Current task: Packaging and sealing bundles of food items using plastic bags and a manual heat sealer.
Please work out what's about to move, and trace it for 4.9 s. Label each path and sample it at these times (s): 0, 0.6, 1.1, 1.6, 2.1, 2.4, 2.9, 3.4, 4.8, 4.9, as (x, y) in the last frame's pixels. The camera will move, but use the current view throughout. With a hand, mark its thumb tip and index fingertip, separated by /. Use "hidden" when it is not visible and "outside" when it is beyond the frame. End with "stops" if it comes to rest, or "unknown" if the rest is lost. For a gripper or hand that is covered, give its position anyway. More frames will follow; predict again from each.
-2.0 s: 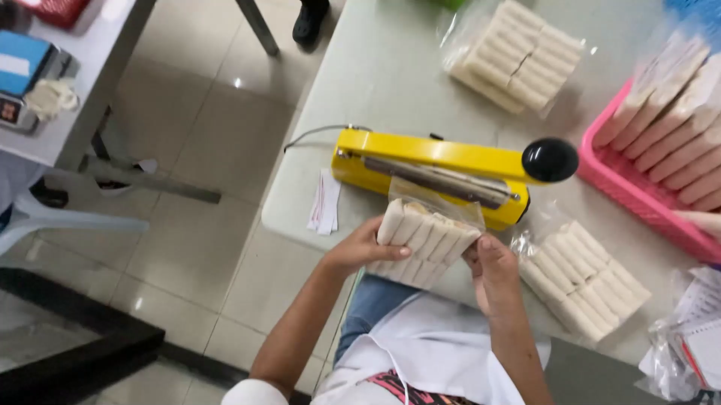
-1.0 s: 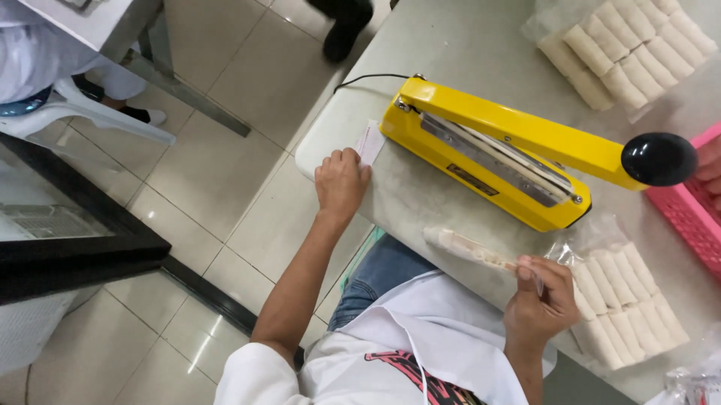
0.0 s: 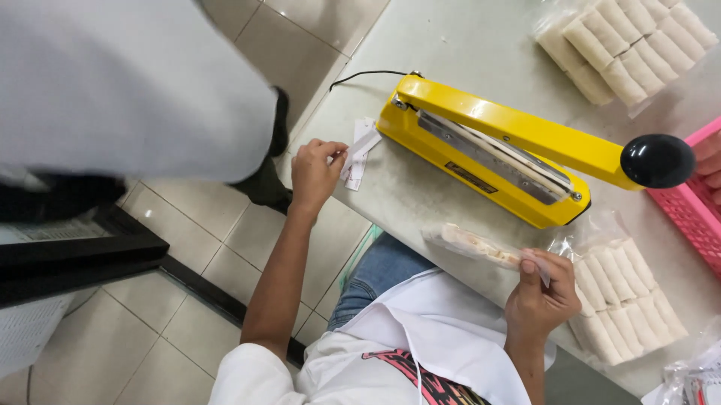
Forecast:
clear bag of spring rolls: (482, 246) (480, 247) (498, 249) (505, 250) (522, 250) (500, 244) (490, 241) (480, 237) (465, 219) (466, 220)
white paper label strip: (360, 147) (394, 159) hidden hidden hidden hidden (517, 236) (489, 231) (503, 164) (503, 164)
left hand: (343, 155)/(346, 149) (389, 170)/(391, 154) (496, 225)/(502, 230) (512, 232)/(505, 243) (561, 264)/(542, 254) (524, 239)/(526, 236) (491, 225)/(502, 232) (465, 264)/(498, 201) (489, 178)/(477, 165) (489, 178)/(477, 164)
right hand: (527, 258)/(529, 255) (521, 256)/(525, 257) (532, 258)/(520, 257) (531, 258)/(515, 261) (534, 255)/(512, 250) (532, 251)/(519, 237) (552, 246)/(526, 235) (562, 251)/(528, 243) (563, 151)/(585, 175) (563, 151)/(587, 175)

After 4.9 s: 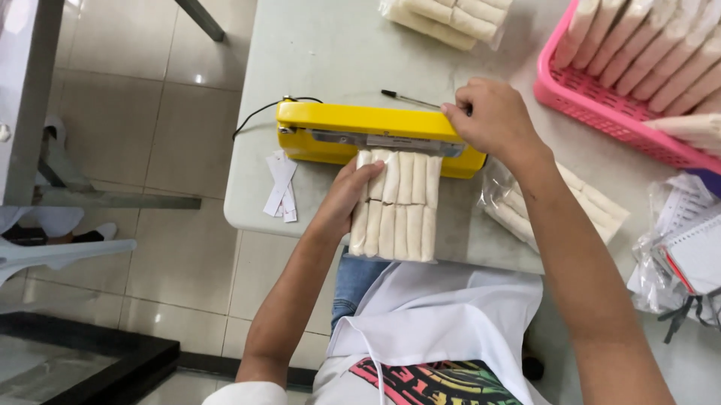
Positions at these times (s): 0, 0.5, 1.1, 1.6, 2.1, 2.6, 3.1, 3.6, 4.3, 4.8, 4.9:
clear bag of spring rolls: (395, 204) (391, 204) (389, 200) (417, 220) outside (618, 78) stops
clear bag of spring rolls: (575, 206) (575, 206) (575, 206) (575, 206) (575, 206) (575, 206) (545, 213) (463, 210) (420, 210) (430, 236) (426, 243)
white paper label strip: (397, 143) (397, 144) (397, 147) (429, 198) (530, 132) (640, 60) (646, 65) stops
left hand: (386, 162)/(380, 151) (386, 164)/(379, 153) (388, 166)/(387, 173) (410, 236)/(408, 228) (448, 225)/(464, 219) (479, 218)/(485, 216) (479, 196)/(475, 201) (416, 208)/(403, 211) (414, 212)/(410, 200) (407, 227)/(409, 227) (407, 231)/(407, 227)
right hand: (444, 108)/(472, 119) (445, 106)/(467, 123) (452, 103)/(464, 124) (461, 223)/(454, 195) outside (664, 72)/(687, 41) (520, 154)/(528, 160) (513, 215)/(512, 219) (436, 209)/(435, 203) (451, 235)/(451, 229) (450, 238)/(449, 233)

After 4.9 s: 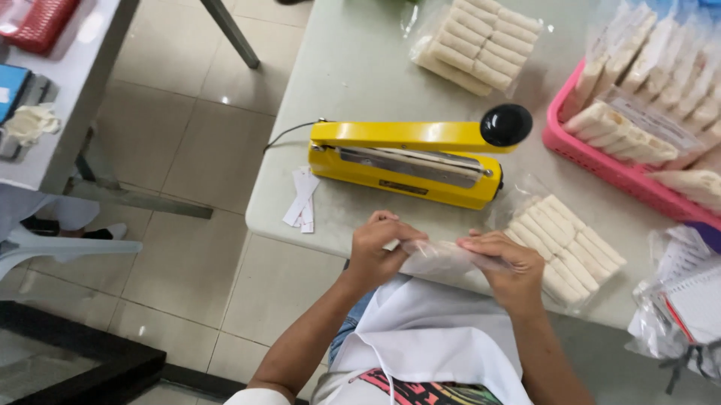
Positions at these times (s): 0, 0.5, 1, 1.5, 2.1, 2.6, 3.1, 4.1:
clear bag of spring rolls: (442, 255) (438, 221) (396, 199) (393, 199) (396, 200) (394, 198) (393, 201) (425, 232)
left hand: (424, 243)/(424, 240) (432, 223)/(430, 209) (389, 198)/(388, 190) (384, 199)/(386, 188) (386, 197)/(387, 191) (387, 190)/(386, 186) (383, 178)/(388, 181) (400, 246)/(398, 213)
right hand: (464, 253)/(464, 248) (462, 163)/(470, 159) (489, 88)/(475, 92) (472, 135)/(498, 156) (472, 128)/(501, 152) (483, 132)/(494, 160) (491, 124)/(494, 151) (462, 239)/(463, 235)

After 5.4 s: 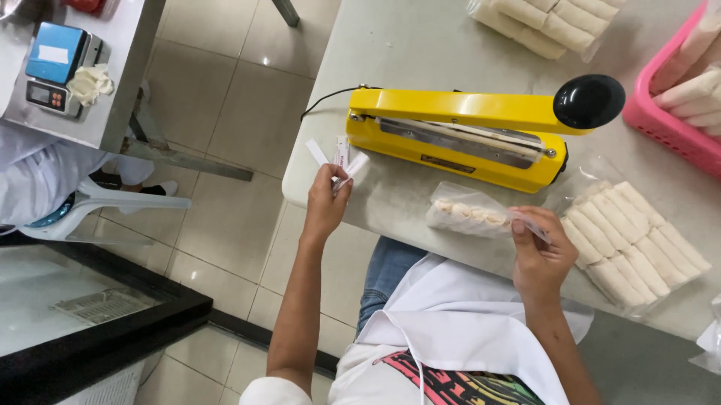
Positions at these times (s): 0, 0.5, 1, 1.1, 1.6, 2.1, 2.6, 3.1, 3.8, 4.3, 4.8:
clear bag of spring rolls: (473, 215) (472, 214) (469, 216) (469, 216) (476, 225) (504, 226) (499, 224) (486, 220) (483, 223) (483, 220) (474, 215)
white paper label strip: outside outside outside outside outside outside outside outside outside outside (479, 158)
white paper label strip: (350, 171) (374, 171) (415, 187) (425, 190) (485, 213) (490, 211) (494, 209) (498, 208) (488, 214) (482, 211) (486, 159)
left hand: (349, 183)/(343, 178) (359, 178)/(354, 165) (425, 191)/(442, 191) (425, 190)/(442, 190) (466, 200)/(472, 203) (509, 231)/(503, 219) (493, 216)/(499, 218) (471, 203)/(485, 206) (460, 207)/(473, 210) (457, 215)/(461, 206) (475, 207)/(468, 194)
right hand: (514, 221)/(514, 218) (509, 224)/(511, 216) (510, 227)/(508, 222) (509, 229)/(508, 222) (504, 233)/(505, 225) (508, 225)/(505, 216) (510, 224)/(507, 210) (547, 211)/(513, 202) (554, 219)/(514, 214) (554, 219)/(516, 215) (544, 145)/(526, 160)

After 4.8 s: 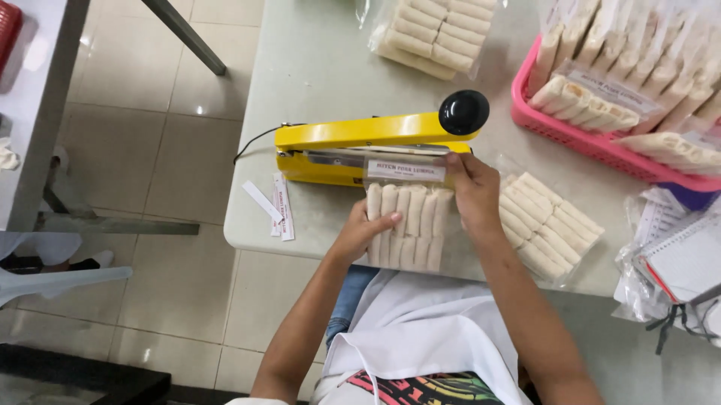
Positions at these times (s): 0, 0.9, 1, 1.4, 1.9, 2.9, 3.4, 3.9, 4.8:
clear bag of spring rolls: (407, 223) (384, 216) (384, 217) (385, 217) (384, 220) (385, 217) (462, 225) (647, 42) (586, 93)
white paper label strip: (406, 171) (381, 159) (383, 158) (382, 157) (382, 159) (385, 173) (470, 194) (524, 143) (597, 74)
white paper label strip: (406, 171) (381, 159) (383, 158) (381, 158) (380, 163) (385, 173) (472, 195) (527, 142) (597, 74)
left hand: (406, 216)/(398, 205) (373, 195)/(371, 177) (373, 196)/(373, 181) (375, 196)/(371, 181) (374, 200)/(370, 188) (384, 221)/(378, 193) (397, 267)/(402, 201) (411, 286)/(425, 258) (579, 205)/(579, 187)
right hand: (449, 151)/(439, 166) (426, 120)/(448, 139) (426, 120)/(447, 137) (433, 116)/(447, 140) (439, 118)/(448, 146) (440, 122)/(476, 72) (526, 206)/(528, 216) outside (555, 232)/(570, 207)

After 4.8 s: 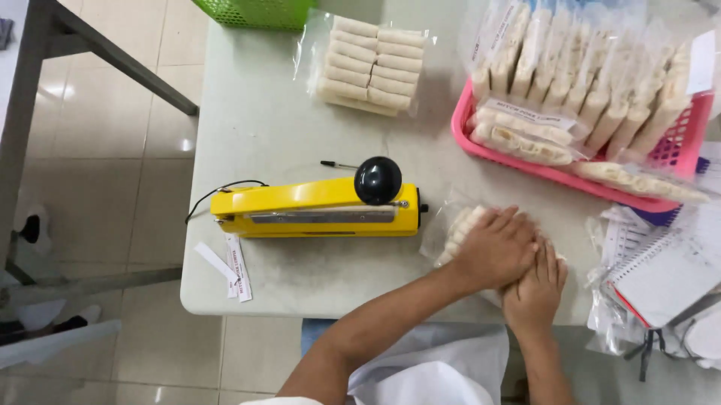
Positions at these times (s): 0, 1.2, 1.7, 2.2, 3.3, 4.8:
yellow heat sealer with black-knobbed lever: (315, 207) (315, 207) (315, 207) (315, 207) (302, 214) (316, 212)
clear bag of spring rolls: (479, 242) (462, 281) (365, 286) (349, 307) (314, 271) (323, 268)
left hand: (534, 247)/(534, 225) (440, 305)/(422, 262) (356, 296)/(346, 270) (331, 297)/(335, 292) (304, 275)/(300, 238) (317, 271)/(301, 232)
right hand: (517, 269)/(530, 243) (468, 255)/(473, 261) (399, 299)/(403, 269) (395, 291)/(392, 284) (346, 135)/(351, 154) (391, 177)/(398, 196)

